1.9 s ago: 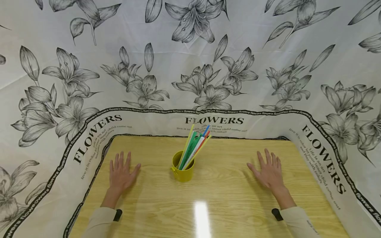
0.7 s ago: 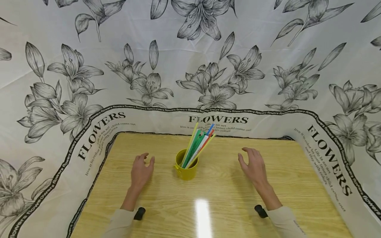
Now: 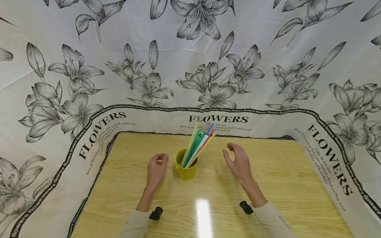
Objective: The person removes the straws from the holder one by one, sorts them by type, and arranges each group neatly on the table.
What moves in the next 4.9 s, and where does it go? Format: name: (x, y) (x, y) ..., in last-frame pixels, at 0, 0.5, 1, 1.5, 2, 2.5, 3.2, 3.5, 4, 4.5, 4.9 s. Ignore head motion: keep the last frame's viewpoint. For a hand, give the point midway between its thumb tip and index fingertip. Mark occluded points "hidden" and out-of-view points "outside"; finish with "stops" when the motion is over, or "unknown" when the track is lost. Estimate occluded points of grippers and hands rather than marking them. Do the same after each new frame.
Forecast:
yellow wrapped straw: (201, 150) (201, 150) (201, 150) (199, 149) (205, 150) (212, 148) (207, 148) (204, 148) (212, 145) (223, 147) (220, 157)
left hand: (173, 155) (179, 157) stops
right hand: (231, 148) (220, 146) (211, 146) (208, 145) (216, 144) (227, 141) (218, 142) (216, 142) (227, 136) (239, 137) (233, 145)

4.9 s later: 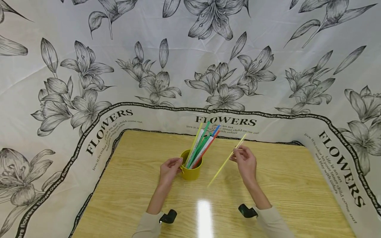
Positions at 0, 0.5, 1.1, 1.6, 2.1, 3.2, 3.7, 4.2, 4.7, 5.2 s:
yellow wrapped straw: (227, 160) (218, 172) (213, 178) (213, 182) stops
right hand: (240, 148) (229, 156) (223, 163) (220, 166) (219, 163) (215, 138) (212, 136) (214, 138) (213, 145) (212, 146)

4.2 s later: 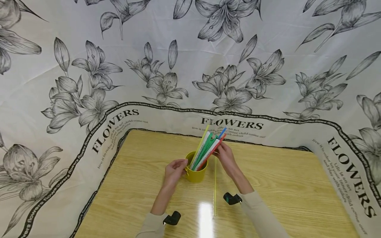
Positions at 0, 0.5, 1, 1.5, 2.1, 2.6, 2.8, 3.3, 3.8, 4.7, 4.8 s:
red wrapped straw: (211, 152) (211, 152) (210, 151) (212, 151) (211, 151) (218, 149) (221, 148) (234, 148) (237, 161) (228, 177) (228, 179)
right hand: (220, 140) (219, 148) (217, 149) (219, 148) (220, 147) (228, 143) (234, 140) (249, 137) (248, 147) (236, 162) (234, 163)

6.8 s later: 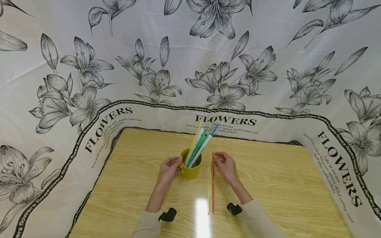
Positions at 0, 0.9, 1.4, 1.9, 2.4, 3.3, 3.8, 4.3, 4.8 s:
blue wrapped straw: (205, 144) (205, 144) (205, 146) (210, 143) (217, 142) (227, 146) (225, 158) (224, 167) (222, 173)
right hand: (220, 155) (212, 143) (211, 144) (217, 142) (225, 138) (236, 140) (234, 149) (231, 157) (228, 163)

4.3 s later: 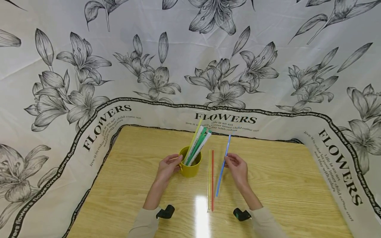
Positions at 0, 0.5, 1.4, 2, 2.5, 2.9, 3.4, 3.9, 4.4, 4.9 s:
blue wrapped straw: (224, 165) (221, 172) (217, 177) stops
right hand: (231, 156) (228, 162) (223, 167) (222, 165) (221, 154) (221, 146) (219, 136) (210, 133) (204, 134) (200, 136)

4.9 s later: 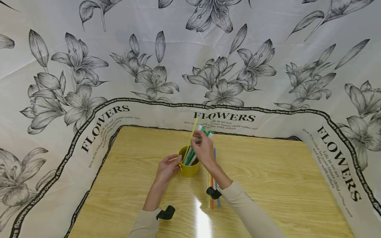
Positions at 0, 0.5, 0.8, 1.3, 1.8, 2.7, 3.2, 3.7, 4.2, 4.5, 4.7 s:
yellow wrapped straw: (191, 139) (188, 140) (190, 140) (198, 139) (210, 136) (222, 149) (226, 159) (227, 168) (225, 174) (223, 177) (221, 178)
right hand: (198, 136) (193, 137) (194, 136) (205, 134) (219, 129) (232, 139) (233, 149) (233, 156) (230, 162) (228, 165) (226, 166)

